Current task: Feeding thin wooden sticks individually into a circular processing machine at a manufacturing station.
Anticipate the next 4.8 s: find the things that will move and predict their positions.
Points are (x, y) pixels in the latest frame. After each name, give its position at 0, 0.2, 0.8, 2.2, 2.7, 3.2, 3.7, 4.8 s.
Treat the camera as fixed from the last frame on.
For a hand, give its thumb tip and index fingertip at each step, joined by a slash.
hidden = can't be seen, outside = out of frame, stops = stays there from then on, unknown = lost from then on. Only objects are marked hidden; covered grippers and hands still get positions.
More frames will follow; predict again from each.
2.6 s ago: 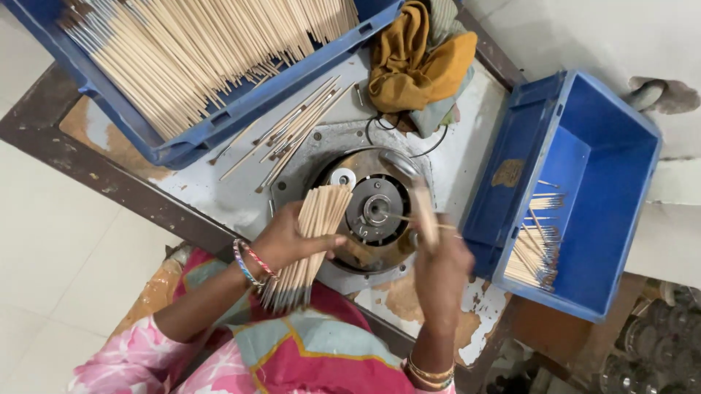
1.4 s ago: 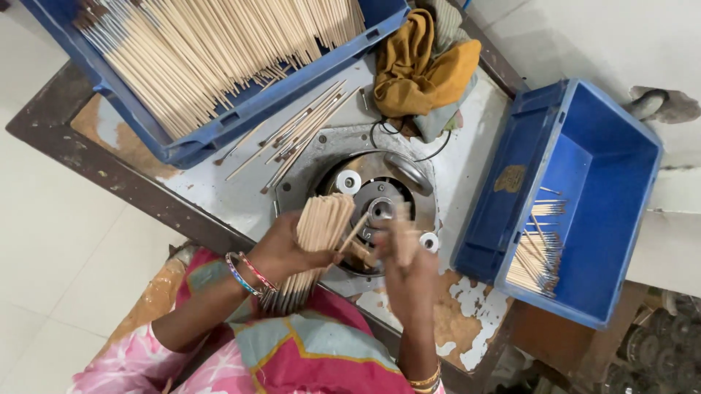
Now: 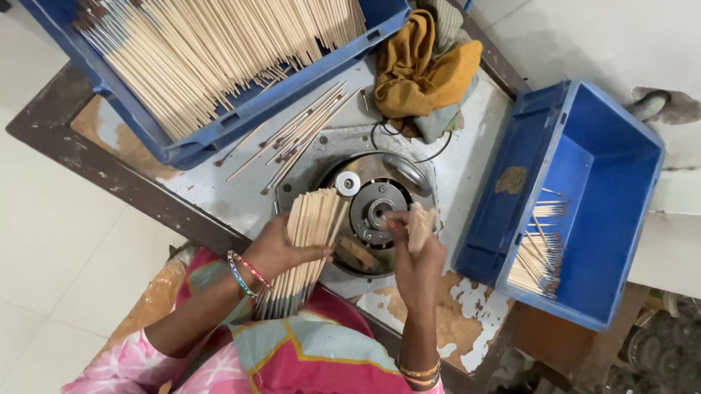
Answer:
large bundle of wooden brush sticks: (302, 251) (336, 238) (314, 251) (305, 250) (299, 252) (324, 239) (326, 241) (306, 249)
small bunch of wooden brush sticks: (418, 230) (389, 250) (401, 241) (419, 233) (392, 215) (465, 237) (395, 241) (397, 219)
left hand: (327, 253)/(326, 233) (349, 260)/(351, 227) (339, 259)/(337, 235) (329, 253)/(315, 226) (323, 246)/(323, 236) (350, 243)/(345, 212) (343, 258)/(342, 226) (334, 247)/(327, 231)
right hand: (395, 224)/(392, 215) (383, 263)/(386, 250) (383, 249)/(380, 229) (393, 228)/(392, 218) (396, 225)/(397, 215) (430, 232)/(433, 225) (380, 248)/(382, 229) (401, 228)/(404, 216)

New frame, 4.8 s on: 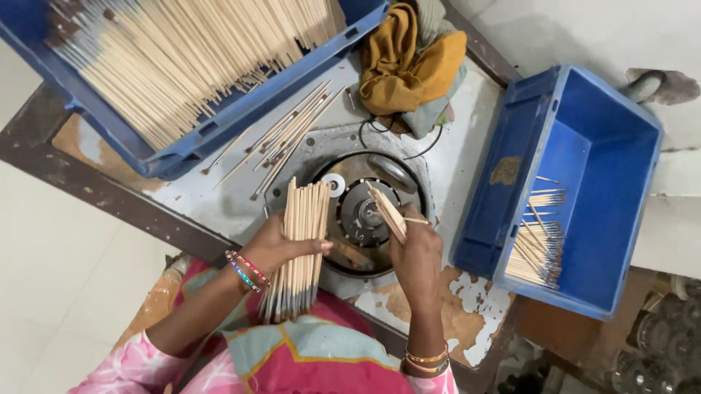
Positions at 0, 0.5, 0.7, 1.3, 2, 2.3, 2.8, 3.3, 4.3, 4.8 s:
large bundle of wooden brush sticks: (299, 250) (336, 231) (306, 254) (317, 233) (325, 239) (296, 254) (321, 235) (303, 254) (321, 229) (310, 250)
small bunch of wooden brush sticks: (390, 216) (419, 244) (386, 217) (428, 225) (414, 243) (381, 214) (443, 243) (420, 235) (457, 235) (413, 238)
left hand: (326, 247)/(320, 231) (350, 257)/(351, 213) (336, 243)/(331, 223) (341, 239)/(341, 222) (336, 259)/(337, 223) (316, 249)/(320, 239) (343, 247)/(342, 217) (327, 263)/(330, 239) (344, 241)/(341, 218) (333, 260)/(331, 236)
right hand: (395, 225)/(396, 212) (392, 247)/(394, 235) (396, 232)/(399, 214) (416, 231)/(417, 218) (387, 246)/(394, 219) (391, 225)/(391, 212) (411, 243)/(412, 232) (387, 228)/(387, 218) (419, 233)/(420, 226) (387, 235)/(388, 224)

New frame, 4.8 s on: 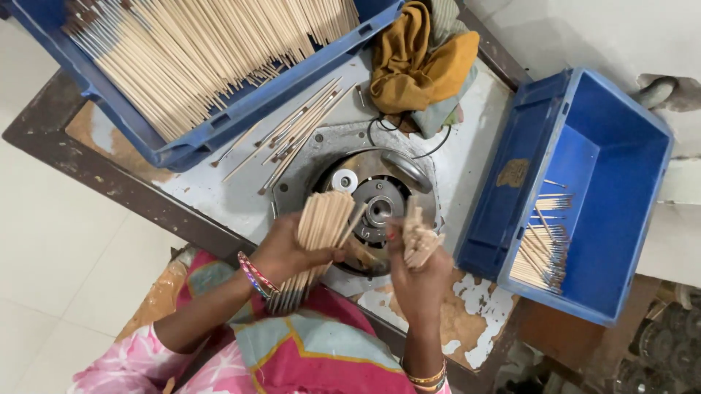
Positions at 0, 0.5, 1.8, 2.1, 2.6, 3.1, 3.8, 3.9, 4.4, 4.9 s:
large bundle of wooden brush sticks: (314, 247) (295, 253) (309, 249) (295, 250) (305, 259) (292, 249) (297, 261) (299, 259) (283, 236) (287, 254)
small bunch of wooden brush sticks: (417, 238) (385, 214) (394, 216) (393, 216) (393, 216) (504, 312) (531, 250) (529, 254) hidden hidden
small bunch of wooden brush sticks: hidden hidden hidden hidden hidden hidden hidden hidden (453, 240) (404, 219)
left hand: (337, 258)/(335, 234) (316, 247)/(321, 237) (334, 243)/(335, 228) (314, 251)/(316, 238) (333, 248)/(336, 232) (317, 246)/(317, 233) (317, 258)/(322, 243) (321, 260)/(324, 245) (311, 224)/(308, 221) (307, 252)/(310, 242)
right hand: (391, 234)/(393, 224) (389, 226)/(399, 204) (402, 238)/(411, 209) (388, 231)/(395, 213) (396, 228)/(402, 213) (471, 275)/(478, 274) (521, 255)/(531, 246) (519, 257)/(534, 241) (483, 244)/(463, 244) (386, 213)/(383, 211)

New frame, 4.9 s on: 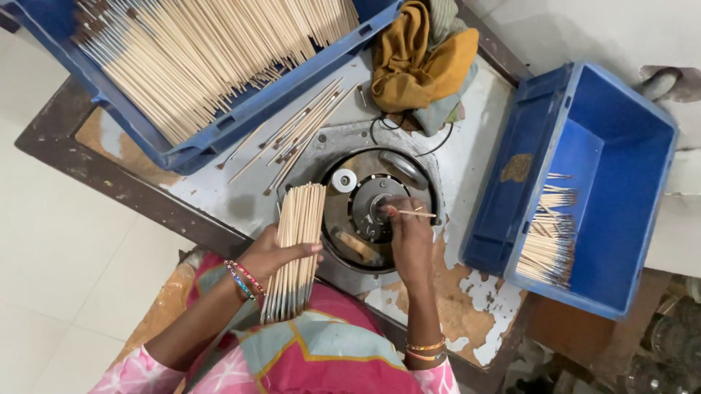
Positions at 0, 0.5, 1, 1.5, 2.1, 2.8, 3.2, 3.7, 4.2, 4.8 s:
large bundle of wooden brush sticks: (296, 251) (310, 238) (318, 238) (293, 250) (299, 248) (308, 239) (316, 242) (299, 250) (311, 235) (326, 229)
small bunch of wooden brush sticks: (411, 212) (422, 220) (376, 231) (394, 207) (400, 209) (398, 207) (396, 237) (394, 207) (416, 211) (398, 241)
left hand: (315, 248)/(317, 238) (335, 235)/(331, 221) (332, 258)/(336, 230) (312, 242)/(315, 233) (323, 239)/(323, 228) (332, 237)/(332, 221) (336, 258)/(337, 232) (318, 241)/(319, 228) (335, 236)/(333, 211) (338, 248)/(347, 214)
right hand: (392, 207)/(390, 205) (426, 230)/(420, 221) (383, 244)/(383, 239) (395, 216)/(398, 209) (404, 223)/(406, 210) (405, 225)/(406, 213) (378, 240)/(378, 235) (395, 220)/(397, 211) (422, 230)/(415, 218) (398, 256)/(396, 238)

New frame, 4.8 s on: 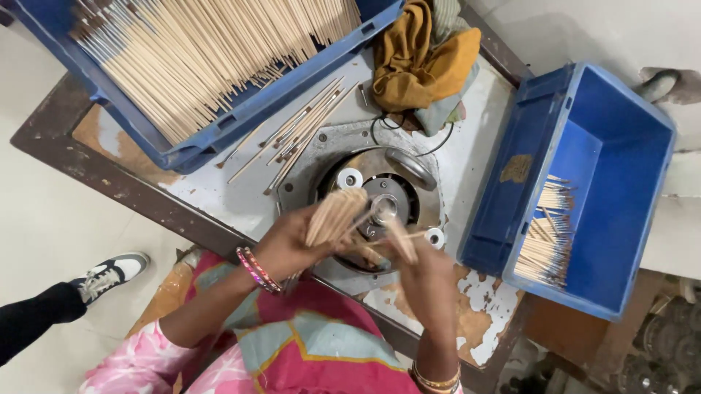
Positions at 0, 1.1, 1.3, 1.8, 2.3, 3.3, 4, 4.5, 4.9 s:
large bundle of wooden brush sticks: (328, 227) (317, 256) (324, 259) (322, 259) (324, 258) (321, 264) (302, 246) (331, 231) (295, 244)
small bunch of wooden brush sticks: (400, 240) (409, 224) (398, 224) (412, 229) (412, 230) (419, 261) (402, 205) (409, 245) (392, 205)
left hand: (340, 246)/(349, 212) (342, 253)/(347, 233) (352, 259)/(355, 236) (353, 266)/(345, 244) (356, 267)/(354, 235) (348, 271)/(343, 255) (321, 242)/(320, 224) (342, 257)/(344, 218) (315, 245)/(316, 238)
right hand: (400, 255)/(398, 236) (399, 210)/(388, 206) (389, 213)/(377, 207) (399, 221)/(388, 199) (397, 223)/(387, 202) (389, 260)/(383, 252) (408, 221)/(417, 202) (387, 261)/(384, 249) (398, 221)/(399, 212)

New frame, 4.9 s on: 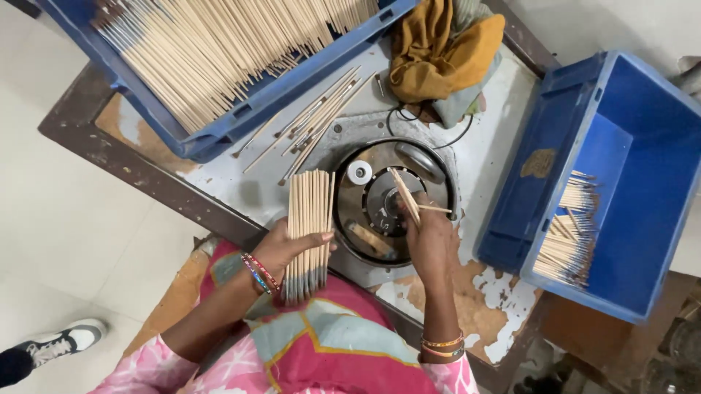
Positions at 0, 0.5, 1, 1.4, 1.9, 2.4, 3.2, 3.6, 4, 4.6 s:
large bundle of wooden brush sticks: (308, 234) (322, 223) (343, 227) (305, 230) (324, 219) (326, 232) (337, 219) (309, 235) (348, 221) (313, 228)
small bunch of wooden brush sticks: (406, 198) (423, 202) (381, 237) (411, 198) (501, 237) (435, 220) (380, 237) (406, 198) (404, 239) (443, 213)
left hand: (327, 235)/(329, 229) (342, 222)/(344, 212) (349, 253)/(354, 213) (327, 229)/(328, 219) (347, 219)/(343, 199) (340, 247)/(345, 223) (349, 250)/(354, 222) (327, 228)/(329, 216) (354, 242)/(356, 216) (334, 238)/(333, 226)
right hand: (412, 214)/(412, 206) (447, 217)/(443, 201) (402, 241)/(399, 220) (413, 211)/(423, 201) (444, 233)/(438, 227) (412, 214)/(408, 207) (400, 242)/(394, 222) (411, 214)/(416, 202) (397, 248)/(399, 236) (411, 209)/(413, 196)

